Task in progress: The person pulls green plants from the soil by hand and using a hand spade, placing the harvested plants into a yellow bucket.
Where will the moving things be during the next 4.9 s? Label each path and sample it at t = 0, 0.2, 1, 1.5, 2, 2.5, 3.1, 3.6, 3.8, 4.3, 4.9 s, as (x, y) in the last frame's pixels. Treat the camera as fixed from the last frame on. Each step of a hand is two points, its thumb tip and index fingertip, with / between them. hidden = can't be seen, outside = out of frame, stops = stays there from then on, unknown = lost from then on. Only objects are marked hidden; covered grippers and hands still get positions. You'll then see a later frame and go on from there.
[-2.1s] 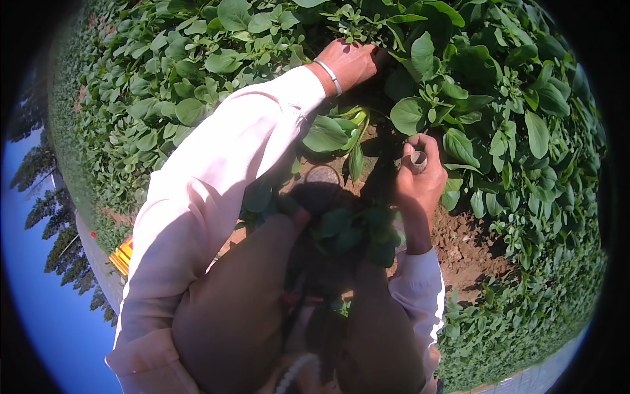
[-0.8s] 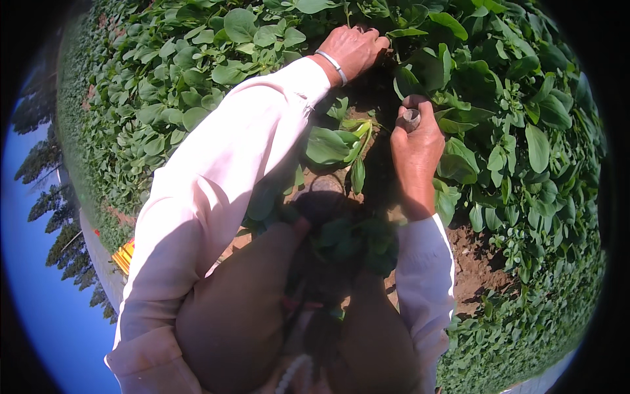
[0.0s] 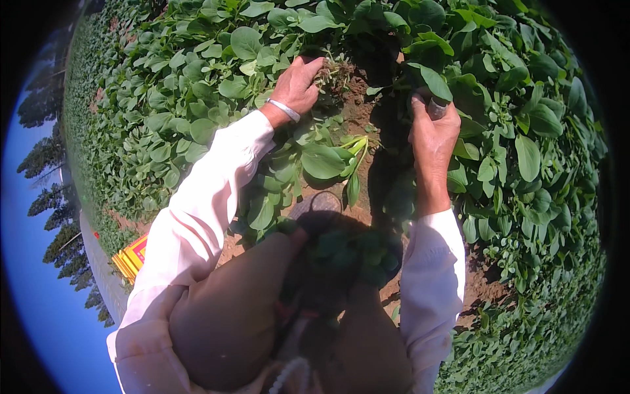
metal hand spade: (434, 104) (441, 98) (403, 80) (419, 84) (431, 91) (442, 105) (444, 103) (442, 98) (436, 98) (438, 101) (431, 101)
bunch of green weeds with roots: (332, 81) (350, 99) (365, 76) (373, 64) (378, 78) (402, 72) (372, 89) (342, 108) (373, 73) (365, 76) (355, 79)
left hand: (315, 81)/(328, 64) (336, 96)/(351, 85) (368, 47)/(366, 46) (357, 50)/(365, 49) (364, 67)/(374, 59) (396, 55)/(398, 51) (411, 48)/(407, 49) (328, 97)/(347, 82) (359, 57)/(364, 50) (368, 32)/(364, 31) (348, 63)/(353, 55)
right hand: (415, 100)/(419, 99) (429, 95)/(431, 97) (397, 88)/(401, 78) (415, 93)/(416, 95) (430, 96)/(429, 96) (447, 119)/(450, 121) (452, 121)/(452, 121) (447, 115)/(448, 114) (439, 115)/(440, 114) (442, 118)/(442, 116) (436, 121)/(437, 120)

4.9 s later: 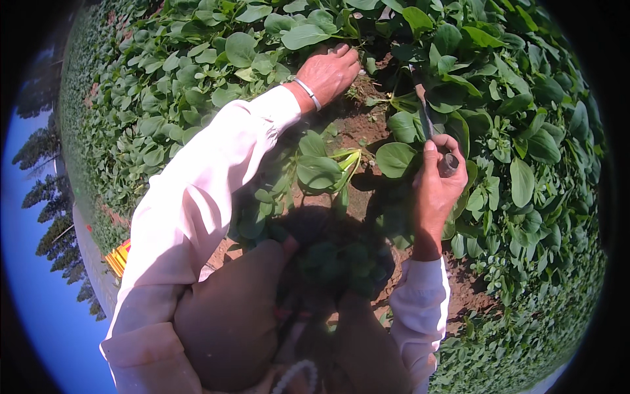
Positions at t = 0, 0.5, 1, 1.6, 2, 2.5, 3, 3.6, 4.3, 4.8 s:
metal hand spade: (427, 120) (379, 99) (371, 90) (379, 119) (374, 106) (364, 98) (380, 119) (364, 127) (360, 133) (339, 124)
bunch of green weeds with roots: (350, 91) (346, 69) (325, 84) (350, 82) (334, 80) (317, 96) (340, 77) (329, 107) (303, 90) (322, 99)
left hand: (344, 74)/(349, 66) (325, 58)/(333, 43) (321, 74)/(328, 66) (334, 85)/(339, 71) (322, 65)/(336, 47) (315, 61)/(319, 47) (335, 76)/(336, 59) (315, 95)/(319, 85) (290, 80)/(296, 63) (306, 97)/(315, 88)
right hand: (431, 142)/(431, 140) (383, 131)/(386, 113) (377, 107)/(379, 99) (384, 149)/(387, 130) (383, 140)/(383, 119) (378, 126)/(376, 110) (389, 151)/(392, 136) (375, 158)/(375, 143) (375, 162)/(374, 147) (351, 150)/(349, 127)

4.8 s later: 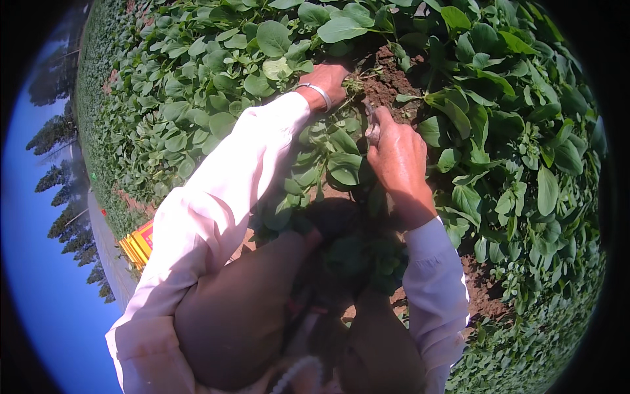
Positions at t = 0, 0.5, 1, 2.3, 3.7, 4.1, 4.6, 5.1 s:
metal hand spade: (371, 116) (372, 112) (387, 126) (386, 99) (382, 64) (381, 69) (373, 73) (375, 69)
bunch of green weeds with roots: (350, 91) (348, 88) (335, 90) (344, 87) (322, 81) (318, 72) (322, 78) (332, 93)
left hand: (335, 87)/(343, 79) (341, 79)/(348, 70) (354, 42)/(358, 36) (329, 80)/(323, 71) (310, 57)/(317, 49) (310, 50)/(322, 39) (304, 66)/(317, 50) (321, 73)/(335, 61)
right hand: (383, 144)/(382, 120) (381, 133)/(380, 116) (400, 159)/(400, 141) (398, 122)/(398, 112) (396, 74)/(397, 71) (393, 81)/(394, 78) (382, 86)/(383, 86) (387, 84)/(388, 81)

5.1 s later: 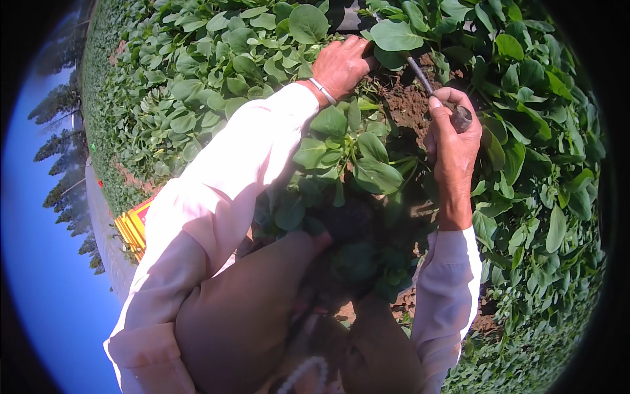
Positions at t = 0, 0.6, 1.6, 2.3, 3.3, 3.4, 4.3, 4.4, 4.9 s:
metal hand spade: (423, 81) (430, 98) (449, 88) (450, 104) (387, 119) (385, 115) stops
bunch of green weeds with roots: (364, 93) (371, 93) (383, 32) (372, 16) (357, 92) (355, 94) (344, 71) (342, 75) (347, 92)
left hand: (356, 69)/(373, 59) (363, 77)/(383, 69) (390, 35)/(387, 18) (384, 26)/(389, 19) (352, 62)/(352, 56) (350, 62)/(347, 59) (327, 49)/(327, 45) (327, 50)/(327, 46) (324, 96)/(337, 82)
right hand: (433, 99)/(433, 96) (437, 119)/(439, 117) (459, 102)/(460, 101) (462, 122)/(462, 121) (393, 149)/(394, 130) (393, 145)/(393, 126) (395, 145)/(396, 128) (394, 146)/(395, 129) (395, 139)/(396, 132)

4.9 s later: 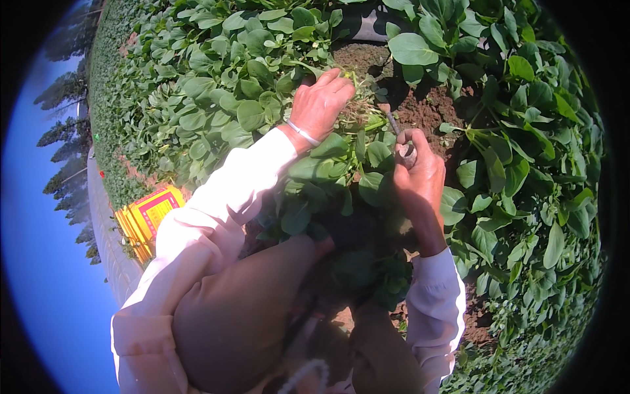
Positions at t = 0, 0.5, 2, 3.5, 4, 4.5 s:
metal hand spade: (394, 125) (385, 113) (392, 142) (400, 189) (420, 198) (400, 197)
bunch of green weeds with roots: (358, 100) (357, 105) (363, 100) (317, 134) (321, 124) (367, 132)
left hand: (335, 103)/(349, 90) (330, 109)/(350, 90) (352, 103)/(348, 91) (306, 136)/(312, 115) (313, 126)/(322, 109) (355, 145)/(379, 128)
right hand: (403, 150)/(404, 144) (390, 143)/(393, 123) (394, 159)/(398, 145) (404, 226)/(409, 209) (421, 233)/(425, 219) (402, 222)/(405, 210)

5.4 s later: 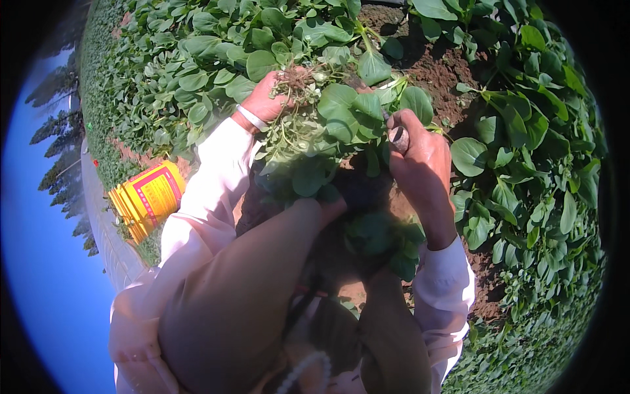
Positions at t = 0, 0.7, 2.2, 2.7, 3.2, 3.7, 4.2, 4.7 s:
metal hand spade: (391, 125) (386, 123) (376, 123) (361, 119) (356, 118) (360, 122) (364, 128) (349, 126)
bunch of green weeds with roots: (295, 106) (312, 102) (319, 109) (316, 104) (309, 93) (312, 113) (309, 116) (307, 111)
left hand: (298, 95)/(300, 70) (328, 90)/(332, 75) (320, 106)/(327, 95) (311, 94)/(309, 74) (314, 92)/(303, 69) (307, 125)/(314, 102) (292, 125)/(302, 104) (298, 112)/(303, 102)
right hand: (397, 146)/(398, 128) (386, 134)/(389, 112) (385, 152)/(386, 135) (367, 131)/(365, 110) (365, 129)/(359, 106) (375, 141)/(369, 126) (378, 163)/(375, 147) (370, 155)/(363, 142)

